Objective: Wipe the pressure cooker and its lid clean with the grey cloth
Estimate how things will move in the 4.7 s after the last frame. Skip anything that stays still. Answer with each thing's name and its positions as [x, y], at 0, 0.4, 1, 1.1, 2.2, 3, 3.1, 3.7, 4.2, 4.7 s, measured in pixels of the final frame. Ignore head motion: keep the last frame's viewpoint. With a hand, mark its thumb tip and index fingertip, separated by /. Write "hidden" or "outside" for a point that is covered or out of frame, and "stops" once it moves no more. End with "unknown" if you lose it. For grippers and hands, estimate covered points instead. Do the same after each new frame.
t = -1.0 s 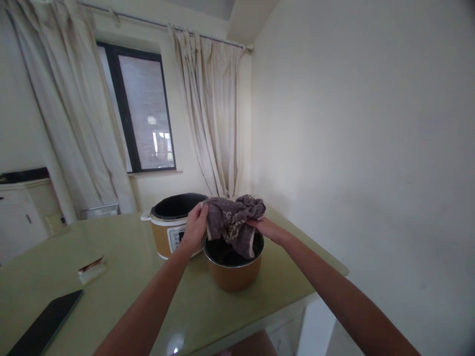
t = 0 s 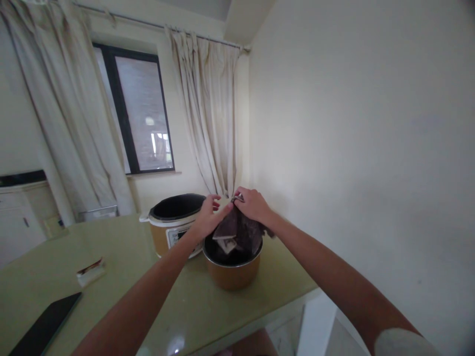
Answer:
grey patterned cloth: [240, 228] [238, 224] [230, 213] [233, 217] [231, 264] [248, 253] [249, 259] [249, 261] [255, 271] [249, 291]
orange inner pot with black lining: [233, 263] [233, 263] [233, 263] [233, 263] [232, 251] [230, 260] [231, 258] [230, 258] [234, 258] [236, 258]
left hand: [226, 204]/[219, 199] [217, 203]/[221, 205] [227, 183]/[230, 183] [225, 192]/[227, 191] [213, 250]/[218, 257] [214, 245]/[213, 259] [216, 245]/[217, 256] [222, 249]/[223, 257] [222, 252]/[220, 265] [229, 259]/[222, 273]
right hand: [238, 200]/[235, 197] [240, 201]/[238, 196] [227, 190]/[226, 188] [237, 193]/[237, 185] [226, 290]/[221, 264] [251, 279]/[252, 259] [245, 283]/[250, 262] [243, 280]/[250, 259] [241, 285]/[248, 264] [226, 291]/[237, 271]

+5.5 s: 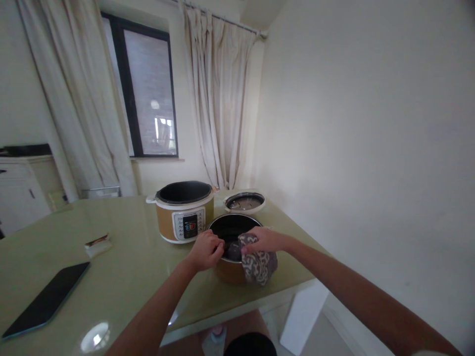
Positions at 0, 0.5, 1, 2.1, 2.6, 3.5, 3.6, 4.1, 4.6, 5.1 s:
grey patterned cloth: [256, 259] [238, 244] hidden [238, 249] [236, 217] [258, 249] [241, 258] stops
orange inner pot with black lining: [235, 250] [238, 248] [237, 250] [243, 247] [242, 248] [234, 242] [237, 240] stops
left hand: [224, 244]/[219, 256] [226, 259]/[218, 242] [227, 258]/[215, 250] [235, 259]/[221, 229] [234, 258]/[221, 249] [218, 251]/[219, 238] [227, 263]/[229, 248] [231, 270]/[232, 253] stops
right hand: [239, 256]/[245, 251] [218, 252]/[214, 244] unknown

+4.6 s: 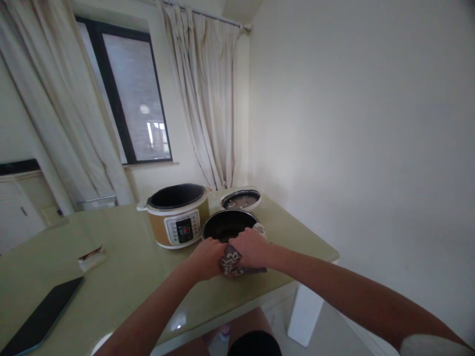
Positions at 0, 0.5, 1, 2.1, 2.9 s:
grey patterned cloth: [236, 259] [239, 258] [237, 260] [243, 262] [242, 243]
left hand: [225, 275]/[223, 258] [226, 272]/[225, 257] [226, 273]/[225, 254] [228, 275]/[216, 262] [222, 256]/[217, 244]
right hand: [232, 268]/[235, 249] [236, 266]/[238, 249] [236, 266]/[237, 250] [239, 263]/[237, 250] [243, 250]/[239, 237]

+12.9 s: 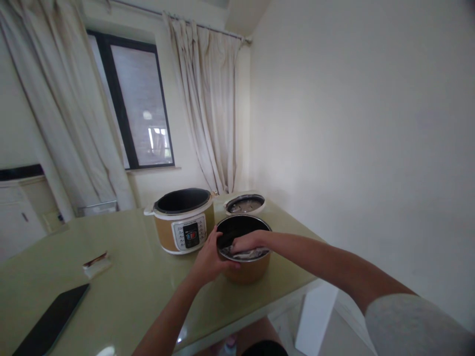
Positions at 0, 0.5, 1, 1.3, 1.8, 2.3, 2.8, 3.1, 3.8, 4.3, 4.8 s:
grey patterned cloth: [245, 253] [256, 253] [239, 260] [254, 261] [257, 261] [255, 268] [254, 268] [247, 272] [248, 265] [245, 263] [245, 262]
orange inner pot with black lining: [244, 250] [241, 249] [241, 247] [242, 245] [239, 247] [236, 251] [238, 250] [240, 249] [234, 247] stops
left hand: [236, 266]/[224, 236] [234, 261]/[223, 247] unknown
right hand: [231, 259]/[230, 258] [256, 265]/[244, 245] [245, 275]/[231, 252] [258, 271]/[248, 251] [261, 274]/[250, 250] [260, 282]/[249, 256] [257, 280]/[250, 255] [250, 286]/[247, 259] [250, 272]/[246, 252] [246, 271]/[244, 249] [247, 267]/[244, 248]

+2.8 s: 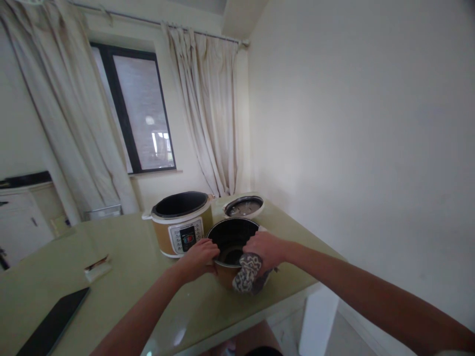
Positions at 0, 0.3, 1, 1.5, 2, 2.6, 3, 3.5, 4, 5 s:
grey patterned cloth: [250, 272] [243, 276] [244, 269] [241, 267] [241, 266] [239, 272] [241, 270] [240, 271] [243, 268] [248, 283]
left hand: [217, 276]/[216, 265] [226, 288]/[225, 271] [223, 290]/[220, 263] [224, 284]/[221, 264] [221, 279]/[218, 266] [225, 277]/[224, 271] [222, 284]/[221, 270] [226, 278]/[223, 266] [230, 283]/[229, 265] [229, 285]/[225, 280]
right hand: [253, 284]/[247, 259] [246, 291]/[243, 263] [246, 276]/[243, 255] [242, 275]/[241, 253] [243, 270]/[241, 251] [239, 277]/[240, 256] [243, 276]/[241, 255] [241, 277]/[241, 256] [244, 275]/[244, 253] [253, 291]/[247, 274]

